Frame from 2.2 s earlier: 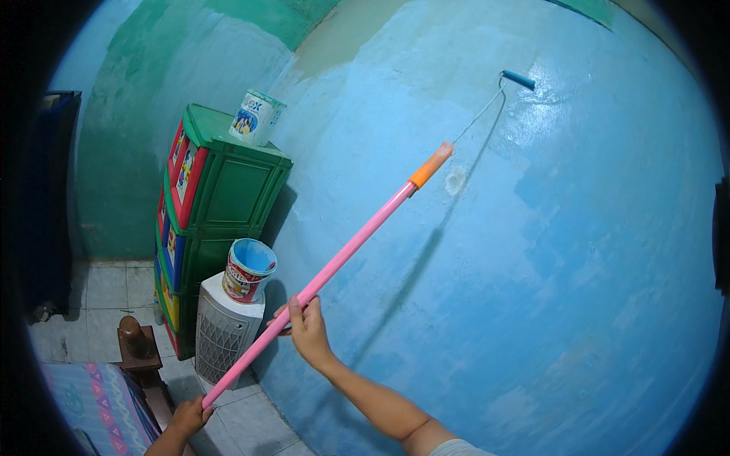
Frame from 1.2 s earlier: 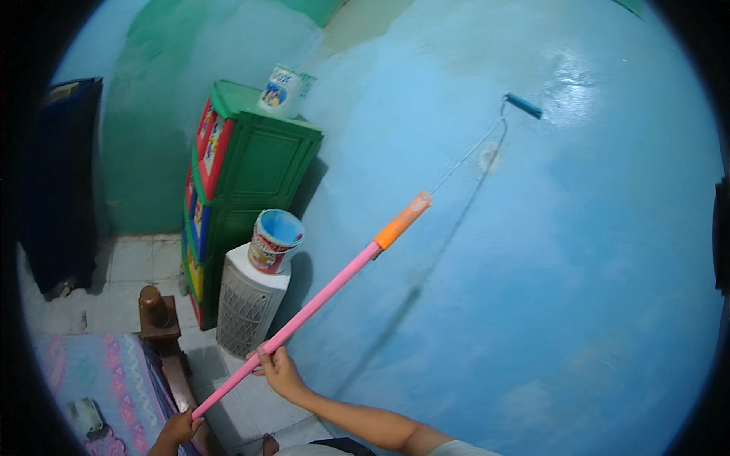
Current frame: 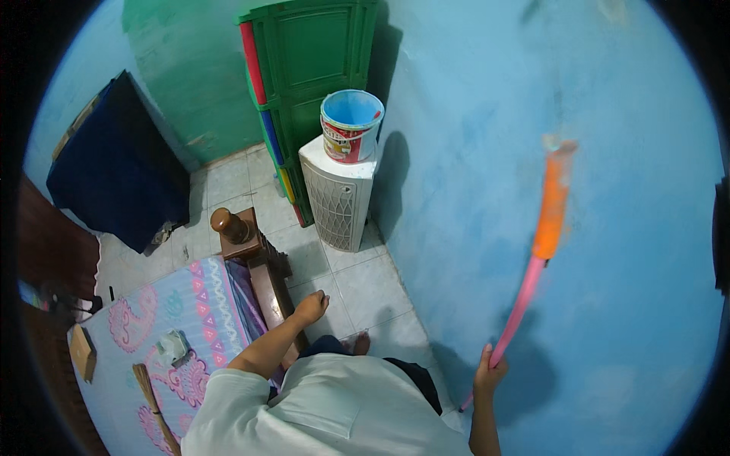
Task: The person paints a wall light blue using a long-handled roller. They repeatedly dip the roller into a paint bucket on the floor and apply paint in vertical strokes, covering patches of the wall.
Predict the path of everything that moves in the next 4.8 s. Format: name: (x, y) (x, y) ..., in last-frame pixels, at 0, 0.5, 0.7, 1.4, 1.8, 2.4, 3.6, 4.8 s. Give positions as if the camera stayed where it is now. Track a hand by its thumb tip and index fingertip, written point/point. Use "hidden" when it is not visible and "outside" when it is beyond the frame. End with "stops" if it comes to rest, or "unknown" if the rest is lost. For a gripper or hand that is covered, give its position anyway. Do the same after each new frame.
paint roller with long pink pole: (528, 287) (456, 440) outside outside outside outside outside outside
left hand: (328, 300)/(321, 301) (330, 319)/(329, 315) (329, 321)/(326, 318) (365, 340)/(365, 333) (373, 344)/(371, 336) (368, 337)/(364, 330) (366, 334)/(360, 328) (399, 317)/(395, 309)
right hand: (488, 349)/(486, 363) outside outside outside outside outside outside outside

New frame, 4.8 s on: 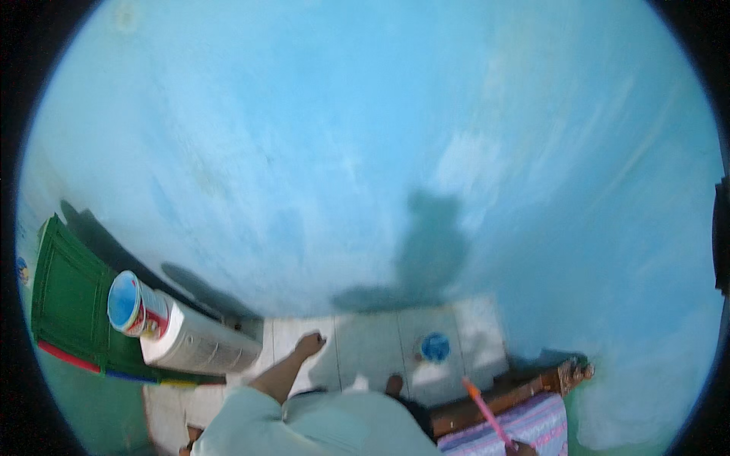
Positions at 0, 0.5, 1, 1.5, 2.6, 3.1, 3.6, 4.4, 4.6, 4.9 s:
paint roller with long pink pole: (490, 418) (489, 356) (558, 404) (717, 229) hidden hidden hidden hidden hidden hidden
left hand: (327, 340)/(319, 340) (334, 333)/(333, 327) (366, 344)/(366, 339) (417, 393)/(423, 388) (211, 265)/(248, 263) (112, 288)/(194, 262) (163, 278)/(206, 229) (211, 285)/(235, 289) (204, 282)/(226, 291) (204, 281)/(225, 289)
right hand: (508, 445)/(514, 441) outside outside (588, 396)/(612, 369) unknown

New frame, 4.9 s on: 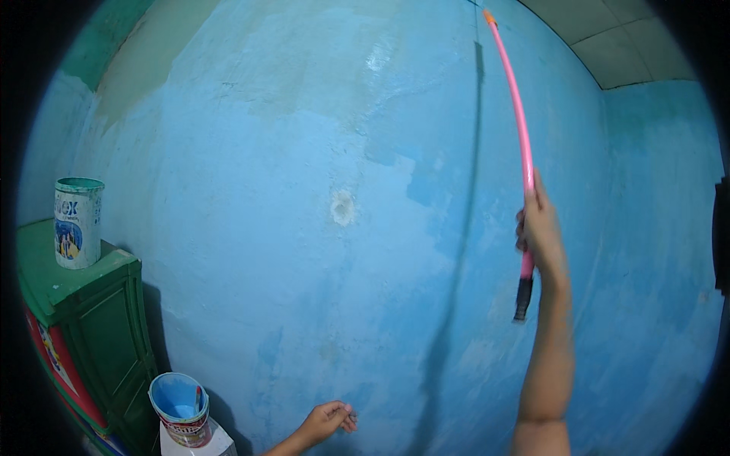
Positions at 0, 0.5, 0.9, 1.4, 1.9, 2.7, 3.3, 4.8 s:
paint roller with long pink pole: (510, 74) (519, 45) (520, 90) (517, 44) (511, 102) (496, 68) (488, 52) (480, 94)
left hand: (349, 406)/(355, 416) (339, 417)/(344, 424) (355, 431)/(358, 441) (325, 435)/(330, 441) (328, 437)/(332, 444) (321, 442)/(325, 449) (308, 438)/(312, 446) (306, 445)/(310, 452)
right hand: (533, 190)/(536, 173) (542, 119)/(541, 108) (530, 220)/(533, 202) (535, 114)/(535, 105) (518, 279)/(526, 256) (522, 205)/(526, 187) (520, 174)/(524, 156) (481, 279)/(494, 255)

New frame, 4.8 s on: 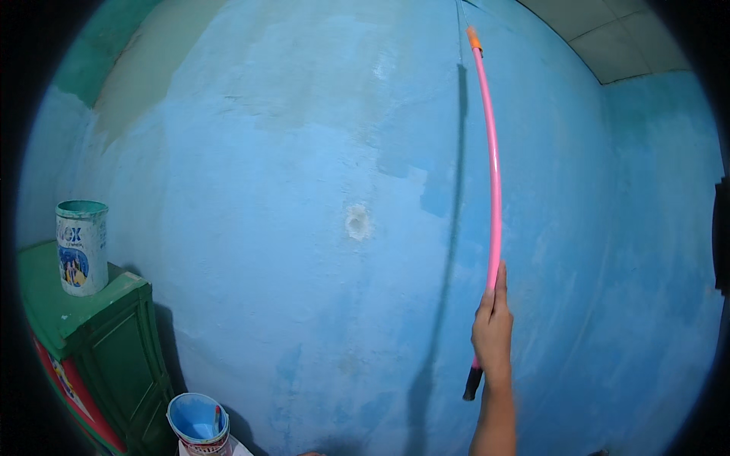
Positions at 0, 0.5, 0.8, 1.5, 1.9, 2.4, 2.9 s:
paint roller with long pink pole: (488, 105) (503, 109) (497, 75) (504, 106) (519, 118) (524, 72) (522, 80)
right hand: (494, 289)/(504, 264) (510, 298)/(520, 275) (521, 200)/(525, 182) (510, 278)/(519, 254) (526, 310)/(535, 286) (551, 173)/(551, 160) (543, 188)/(545, 172)

